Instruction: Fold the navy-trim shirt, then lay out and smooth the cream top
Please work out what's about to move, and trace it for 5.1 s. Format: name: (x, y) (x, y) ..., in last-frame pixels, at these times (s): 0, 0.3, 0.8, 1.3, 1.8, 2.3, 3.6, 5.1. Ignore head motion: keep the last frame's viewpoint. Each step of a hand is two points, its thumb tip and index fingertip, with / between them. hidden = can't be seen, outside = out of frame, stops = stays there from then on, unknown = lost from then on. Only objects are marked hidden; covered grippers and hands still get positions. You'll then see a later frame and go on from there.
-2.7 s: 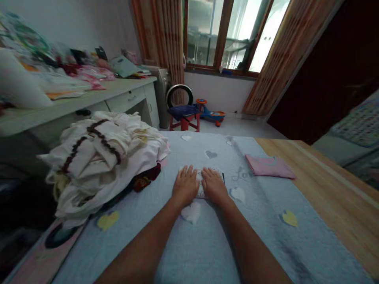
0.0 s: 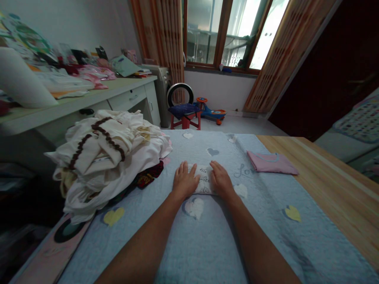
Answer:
white shirt with navy trim: (203, 180) (201, 179) (200, 179) (199, 179) (199, 179) (198, 179) (207, 177) (205, 171)
left hand: (198, 176)/(195, 164) (198, 176)/(195, 165) (188, 170)/(181, 162) (185, 170)/(178, 173) (186, 172)/(182, 173) (186, 169)/(184, 166) (205, 176)/(202, 159) (190, 167)/(185, 155)
right hand: (213, 171)/(209, 163) (202, 178)/(204, 168) (201, 178)/(206, 167) (203, 178)/(204, 169) (203, 178)/(204, 168) (204, 175)/(204, 166) (208, 169)/(208, 171) (226, 165)/(220, 164)

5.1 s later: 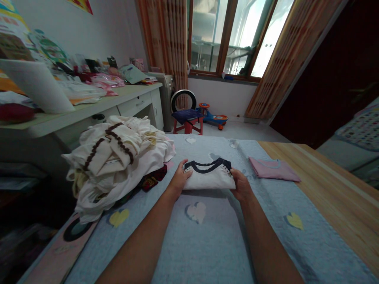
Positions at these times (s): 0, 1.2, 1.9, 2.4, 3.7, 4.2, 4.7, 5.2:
white shirt with navy trim: (208, 176) (201, 181) stops
left hand: (193, 171)/(188, 160) (189, 176)/(189, 170) (212, 190)/(212, 178) (213, 191)/(213, 178) (199, 180)/(199, 170) (200, 181)/(205, 174) (201, 181)/(205, 173) (200, 180)/(203, 171)
right hand: (228, 170)/(222, 170) (209, 181)/(211, 171) (223, 175)/(223, 171) (227, 174)/(225, 173) (203, 184)/(205, 174) (203, 184)/(205, 172) (215, 177)/(214, 168) (212, 179)/(214, 169)

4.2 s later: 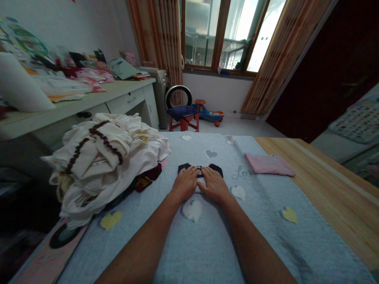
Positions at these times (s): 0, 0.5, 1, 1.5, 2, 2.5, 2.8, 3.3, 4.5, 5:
left hand: (196, 179)/(201, 171) (197, 179)/(201, 170) (196, 178)/(199, 168) (186, 170)/(185, 163) (198, 177)/(199, 178) (199, 179)/(201, 176) (200, 178)/(201, 176) (201, 181)/(206, 180) (195, 179)/(198, 178) (197, 179)/(201, 176)
right hand: (199, 182)/(201, 169) (211, 174)/(209, 165) (208, 177)/(210, 166) (202, 179)/(199, 176) (209, 177)/(206, 170) (211, 178)/(207, 175) (212, 175)/(210, 172) (213, 178)/(210, 178) (205, 180)/(200, 177) (203, 180)/(200, 179)

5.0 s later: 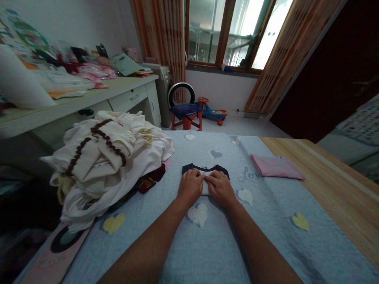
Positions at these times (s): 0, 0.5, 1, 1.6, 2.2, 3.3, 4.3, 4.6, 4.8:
left hand: (202, 181)/(206, 178) (198, 180)/(202, 169) (203, 181)/(206, 178) (204, 182)/(206, 172) (189, 174)/(193, 165) (192, 172)/(189, 169) (189, 171)/(190, 163) (189, 170)/(187, 161) (194, 173)/(194, 169)
right hand: (209, 182)/(204, 180) (208, 181)/(204, 177) (210, 179)/(206, 174) (215, 179)/(215, 168) (202, 184)/(203, 173) (216, 175)/(213, 169) (206, 182)/(204, 181) (209, 181)/(206, 179) (214, 179)/(210, 174)

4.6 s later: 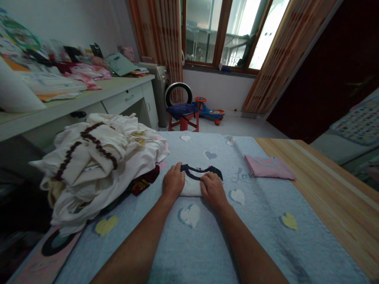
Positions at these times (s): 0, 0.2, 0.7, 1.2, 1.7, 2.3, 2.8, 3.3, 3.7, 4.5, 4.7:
left hand: (183, 172)/(182, 163) (188, 174)/(188, 171) (195, 181)/(197, 175) (199, 183)/(201, 175) (198, 183)/(200, 173) (196, 181)/(197, 181) (199, 184)/(197, 181) (196, 181)/(197, 180) stops
right hand: (202, 182)/(200, 180) (208, 180)/(204, 175) (206, 180)/(204, 172) (203, 183)/(199, 175) (203, 183)/(202, 170) (207, 182)/(205, 177) (204, 181)/(205, 175) (203, 182)/(205, 175) (203, 181)/(205, 175) (211, 181)/(206, 174) (210, 180)/(206, 175)

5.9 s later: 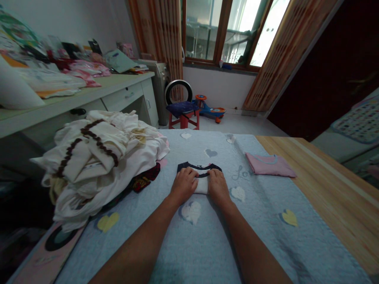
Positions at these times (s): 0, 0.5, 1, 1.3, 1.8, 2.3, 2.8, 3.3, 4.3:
left hand: (196, 180)/(198, 177) (198, 181)/(198, 177) (194, 180)/(198, 177) (194, 179)/(198, 176) (191, 177)/(196, 174) (186, 178)/(192, 173) (185, 174)/(181, 163) (184, 173)/(181, 162) (186, 173)/(178, 171)
right hand: (211, 179)/(206, 172) (205, 179)/(207, 173) (202, 180)/(207, 172) (204, 179)/(208, 172) (209, 178)/(211, 170) (217, 180)/(211, 169) (211, 178)/(211, 168) (209, 177)/(214, 166) (203, 179)/(205, 169)

